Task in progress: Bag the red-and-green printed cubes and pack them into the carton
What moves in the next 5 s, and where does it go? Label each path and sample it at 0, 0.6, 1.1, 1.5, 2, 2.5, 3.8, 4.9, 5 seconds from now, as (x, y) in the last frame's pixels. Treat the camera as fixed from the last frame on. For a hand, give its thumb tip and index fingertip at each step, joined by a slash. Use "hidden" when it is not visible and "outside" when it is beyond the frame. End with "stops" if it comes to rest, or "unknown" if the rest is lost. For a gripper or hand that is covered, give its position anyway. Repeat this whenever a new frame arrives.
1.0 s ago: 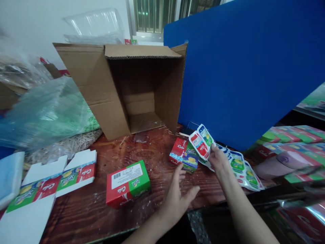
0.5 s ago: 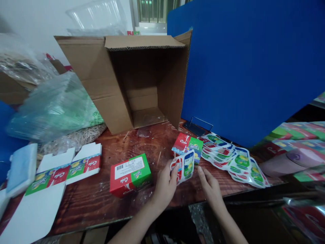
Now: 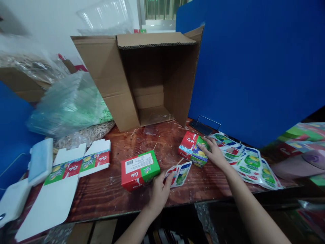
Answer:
flat Cola/Sprite printed pouch: (178, 174) (140, 172) (142, 175) (145, 177) (148, 181) stops
red-and-green Cola/Sprite box: (194, 148) (178, 158) stops
red-and-green box with white barcode label: (141, 170) (114, 161) stops
small bunch of thin wooden sticks: hidden hidden hidden hidden hidden hidden (158, 157) (150, 165) (151, 164)
left hand: (173, 174)/(177, 172) (136, 172)/(138, 169) unknown
right hand: (200, 145)/(202, 137) (189, 142)/(188, 139) (182, 127)/(181, 126) (182, 130)/(180, 131) (182, 137)/(183, 135) unknown

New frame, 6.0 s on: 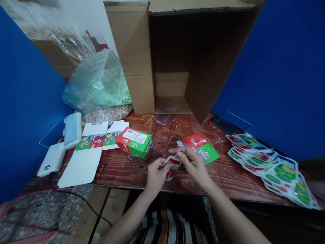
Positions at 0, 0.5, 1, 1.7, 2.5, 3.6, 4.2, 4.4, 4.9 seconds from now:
few thin wooden sticks: (208, 119) (208, 119) (210, 126) (212, 136) (209, 137) (165, 153) hidden hidden hidden
thin wooden stick: (171, 138) (171, 138) (171, 138) (171, 138) (171, 138) (171, 138) (171, 138) (169, 140) (166, 133)
left hand: (172, 164)/(171, 165) (166, 162)/(165, 164) (166, 161)/(164, 164) (166, 162)/(165, 164) (167, 161)/(168, 162) (166, 164)/(166, 166) (164, 165)/(165, 166) (161, 163)/(162, 164) (160, 160)/(162, 161)
right hand: (178, 154)/(173, 153) (217, 120)/(214, 119) unknown

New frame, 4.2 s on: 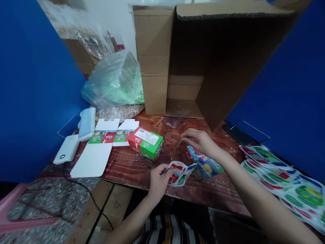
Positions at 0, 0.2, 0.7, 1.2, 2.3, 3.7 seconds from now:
thin wooden stick: (180, 142) (178, 144) (178, 137) (179, 154) hidden hidden
thin wooden stick: (161, 121) (161, 121) (161, 121) (161, 121) (158, 119) (175, 155)
left hand: (174, 170)/(174, 170) (171, 167)/(172, 168) (170, 164)/(171, 165) (172, 165)/(173, 166) (169, 167)/(169, 170) (168, 167)/(169, 168)
right hand: (183, 141)/(180, 141) (182, 144)/(177, 144) (178, 137)/(177, 131) (180, 154)/(183, 148) (161, 125)/(156, 125) (176, 155)/(174, 150)

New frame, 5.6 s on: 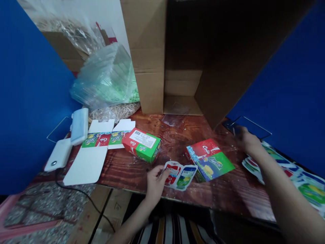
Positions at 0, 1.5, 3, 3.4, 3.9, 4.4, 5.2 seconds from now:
flat Cola/Sprite printed pouch: (180, 176) (186, 192) (189, 192) (205, 202) (286, 154) (280, 160) hidden
black smartphone: (234, 128) (246, 135) (246, 135) (246, 135) (246, 135) (246, 135) (238, 130)
left hand: (170, 169)/(170, 170) (182, 181)/(181, 181) (185, 191)/(185, 191) (194, 196)/(193, 195) (197, 195)/(194, 187) (193, 194)/(192, 190) (190, 182)/(191, 179)
right hand: (229, 132)/(234, 130) (191, 181)/(188, 173) (191, 191)/(190, 185) (212, 201)/(211, 202) (309, 152)/(306, 155) (283, 158)/(302, 164) (240, 137)/(241, 134)

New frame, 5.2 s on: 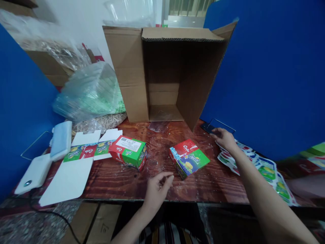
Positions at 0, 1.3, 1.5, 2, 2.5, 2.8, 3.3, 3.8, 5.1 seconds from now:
red-and-green Cola/Sprite box: (189, 158) (186, 157) (188, 161) (181, 168) stops
clear plastic bag: (160, 124) (160, 124) (160, 124) (160, 124) (160, 124) (169, 122) (214, 125) (206, 132) (173, 153)
left hand: (172, 177)/(173, 175) (182, 165)/(173, 154) (182, 172)/(171, 155) (168, 182)/(160, 168) (156, 179)/(153, 167) (155, 182)/(153, 166) (189, 129)/(170, 120) (200, 129)/(195, 131) (160, 126)/(154, 108)
right hand: (211, 134)/(212, 132) (194, 153)/(192, 152) (194, 162)/(195, 153) (201, 172)/(201, 164) (165, 122)/(165, 125) (171, 123)/(173, 124) (232, 131)/(232, 133) unknown

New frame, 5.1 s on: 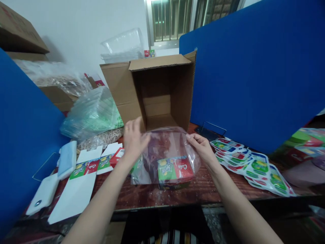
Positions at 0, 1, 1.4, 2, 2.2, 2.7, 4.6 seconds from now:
clear plastic bag: (165, 156) (173, 169) (164, 131) (160, 132) (160, 133) (172, 134) (214, 142)
black smartphone: (207, 134) (207, 134) (205, 130) (203, 132) (202, 131) (185, 138) (217, 144)
left hand: (150, 134)/(143, 120) (175, 143)/(176, 146) (150, 119)/(152, 122) (152, 128)/(152, 128) (153, 129)/(153, 130) (172, 131)/(173, 134) (240, 163)/(241, 162)
right hand: (187, 137)/(188, 142) (194, 153)/(195, 156) (200, 131)/(206, 127) (201, 134)/(205, 129) (200, 133)/(203, 127) (190, 143)/(188, 136) (221, 145)/(223, 139)

